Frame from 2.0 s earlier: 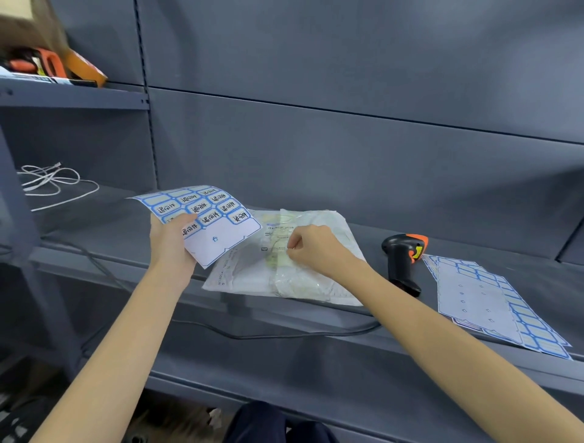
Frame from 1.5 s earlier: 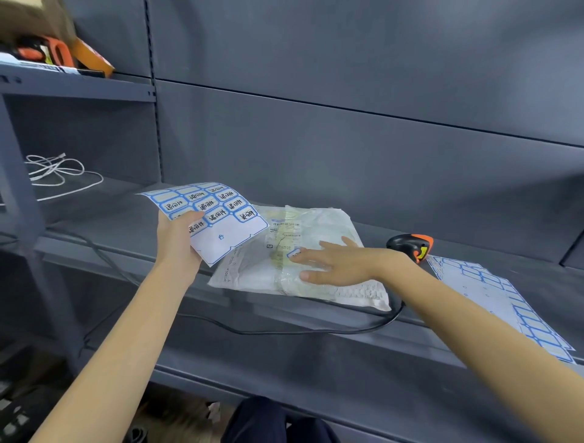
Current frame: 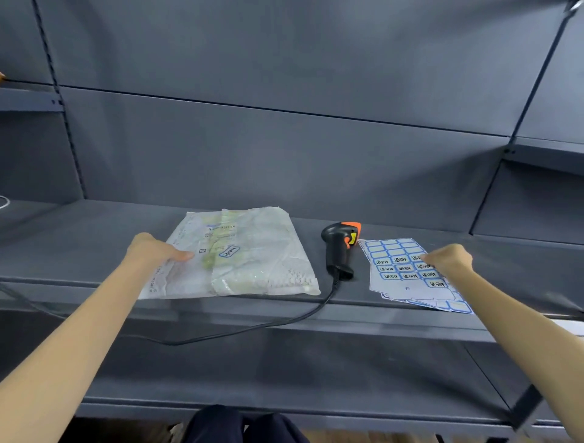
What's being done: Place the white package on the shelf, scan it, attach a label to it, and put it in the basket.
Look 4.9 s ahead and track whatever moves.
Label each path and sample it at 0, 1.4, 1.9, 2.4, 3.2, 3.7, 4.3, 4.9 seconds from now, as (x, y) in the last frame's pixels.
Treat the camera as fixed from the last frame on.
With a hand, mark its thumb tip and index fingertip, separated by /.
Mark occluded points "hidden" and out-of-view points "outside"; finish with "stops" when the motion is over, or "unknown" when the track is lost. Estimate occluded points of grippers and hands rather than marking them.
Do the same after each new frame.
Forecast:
white plastic package: (235, 253) (270, 202) (447, 273) outside outside outside outside outside
small blue-bordered sticker: (229, 251) (278, 229) (430, 296) outside outside outside outside outside
left hand: (193, 256)/(154, 247) (220, 219)/(208, 197) (368, 270)/(359, 245) outside/(458, 419) outside outside outside outside
right hand: (424, 259)/(434, 265) (387, 202)/(398, 185) (572, 253)/outside outside outside outside outside outside

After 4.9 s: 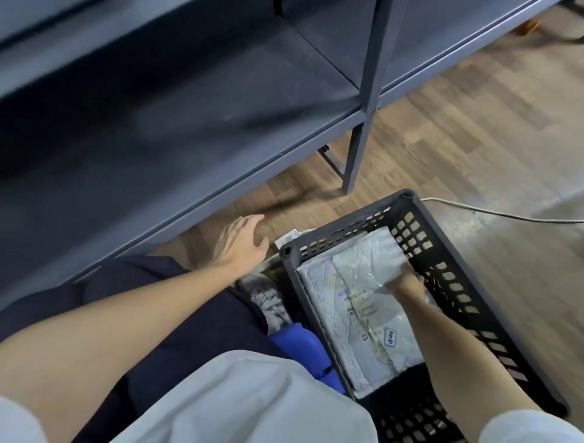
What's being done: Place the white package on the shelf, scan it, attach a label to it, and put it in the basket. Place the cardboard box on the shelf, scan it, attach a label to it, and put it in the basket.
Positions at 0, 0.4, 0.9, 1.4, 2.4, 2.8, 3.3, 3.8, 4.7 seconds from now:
white plastic package: (365, 311) (368, 313) (326, 302) hidden hidden hidden hidden hidden hidden
left hand: (265, 235)/(261, 212) (244, 214)/(240, 190) (116, 204)/(106, 182) outside outside outside outside outside unknown
right hand: (378, 283)/(404, 268) (387, 242)/(399, 244) (212, 154)/(222, 131) outside outside outside outside outside outside

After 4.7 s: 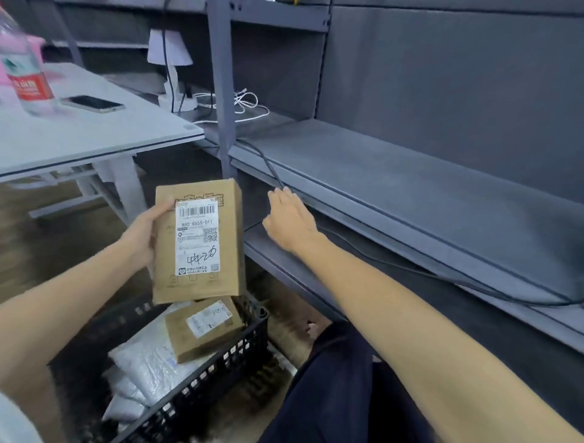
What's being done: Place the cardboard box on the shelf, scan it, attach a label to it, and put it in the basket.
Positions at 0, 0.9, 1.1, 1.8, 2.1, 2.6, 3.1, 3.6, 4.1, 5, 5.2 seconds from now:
larger cardboard box: (198, 240) (468, 142) (516, 157) (550, 166) (551, 165) (551, 164) (551, 163) (545, 160) (544, 161) (552, 162) (552, 163)
left hand: (176, 197)/(187, 207) (465, 74)/(440, 80) (518, 85)/(491, 89) (527, 156)/(511, 137) (519, 158)/(514, 136) (516, 157)/(510, 136) (515, 156)/(509, 136) (519, 158)/(519, 140) (518, 159)/(516, 141) (517, 155)/(509, 138) (516, 154)/(513, 141)
right hand: (269, 213)/(273, 188) (558, 168)/(547, 177) outside outside outside outside outside outside (575, 188)/outside outside outside

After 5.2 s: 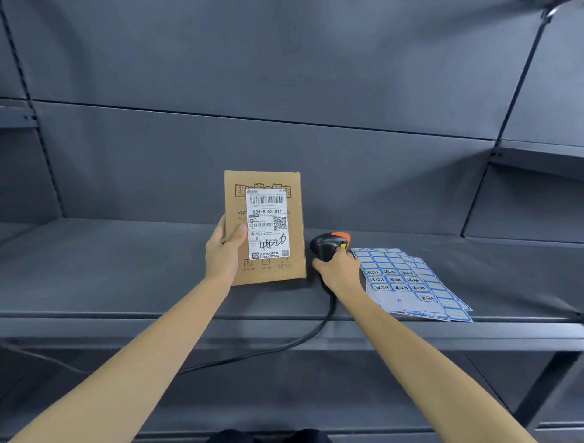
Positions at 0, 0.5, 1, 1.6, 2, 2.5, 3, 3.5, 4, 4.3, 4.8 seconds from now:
sheet of blue-bordered labels: (397, 281) (397, 281) (397, 281) (398, 281) (397, 281) (377, 225) (270, 237) (257, 234) (257, 243) (261, 251) (188, 246)
black and orange barcode scanner: (329, 248) (333, 249) (325, 273) stops
larger cardboard box: (266, 227) (257, 268) (258, 271) stops
small blue-bordered sticker: hidden hidden hidden hidden hidden hidden hidden hidden (283, 230) (286, 232) (294, 221)
left hand: (244, 226)/(240, 214) (234, 246)/(220, 253) (240, 248)/(226, 259) (221, 239)/(219, 242) (206, 239)/(206, 231) (257, 196)/(256, 200) (275, 227)/(275, 217) (265, 224)/(262, 214) (262, 227)/(257, 216) (261, 232)/(257, 220) (189, 238)/(187, 221)
right hand: (317, 259)/(336, 255) (318, 259)/(337, 255) (378, 250)/(387, 250) (407, 277)/(430, 283) (415, 287)/(432, 282) (383, 207)/(374, 203) (289, 228)/(292, 225) (279, 220)/(287, 222) (281, 221)/(283, 221) (277, 224)/(286, 224) (294, 215)/(299, 219)

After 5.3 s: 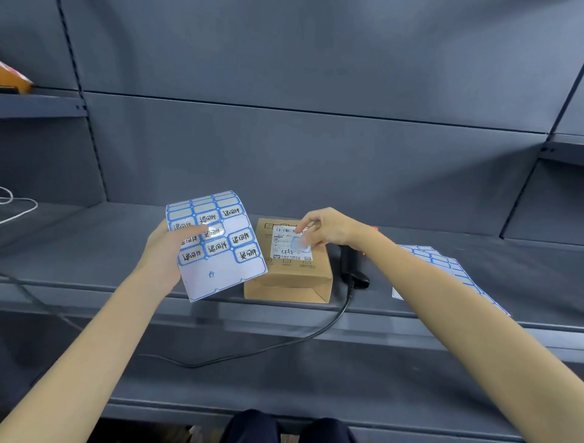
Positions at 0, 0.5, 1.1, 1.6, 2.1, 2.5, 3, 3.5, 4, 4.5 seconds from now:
sheet of blue-bordered labels: (215, 243) (219, 242) (226, 234) (372, 201) (427, 279) stops
larger cardboard box: (289, 260) (289, 260) (289, 260) (289, 260) (293, 260) (298, 255) (385, 210) outside outside outside
small blue-bordered sticker: (299, 242) (301, 248) (303, 250) (303, 250) (305, 250) (310, 248) (395, 203) outside outside outside
left hand: (208, 230)/(203, 212) (212, 229)/(206, 211) (219, 219)/(215, 201) (294, 198)/(265, 197) (275, 246)/(261, 258) (268, 242)/(268, 255) (349, 208)/(356, 219) (552, 288)/(528, 262) outside outside
right hand: (301, 242)/(298, 235) (305, 246)/(297, 236) (314, 217)/(300, 211) (389, 181)/(383, 185) (442, 258)/(453, 266) (406, 237)/(408, 238) (415, 173)/(390, 191) outside outside outside

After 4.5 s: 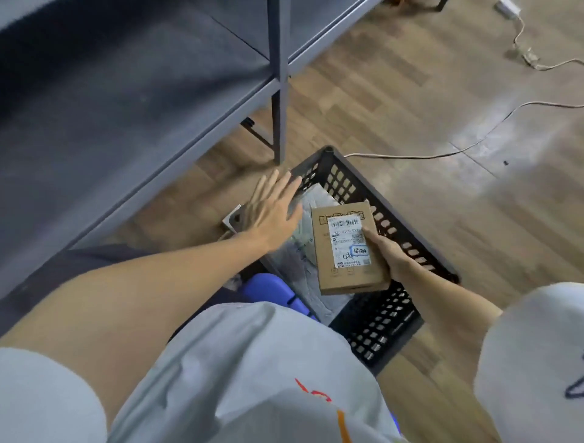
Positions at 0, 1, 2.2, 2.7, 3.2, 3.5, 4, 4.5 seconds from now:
larger cardboard box: (349, 248) (374, 311) hidden hidden hidden hidden hidden hidden
left hand: (300, 201)/(297, 173) (327, 220)/(327, 192) (112, 177)/(90, 146) outside outside outside outside outside
right hand: (361, 232)/(356, 243) (368, 296)/(399, 297) (155, 158)/(159, 136) outside outside outside outside outside

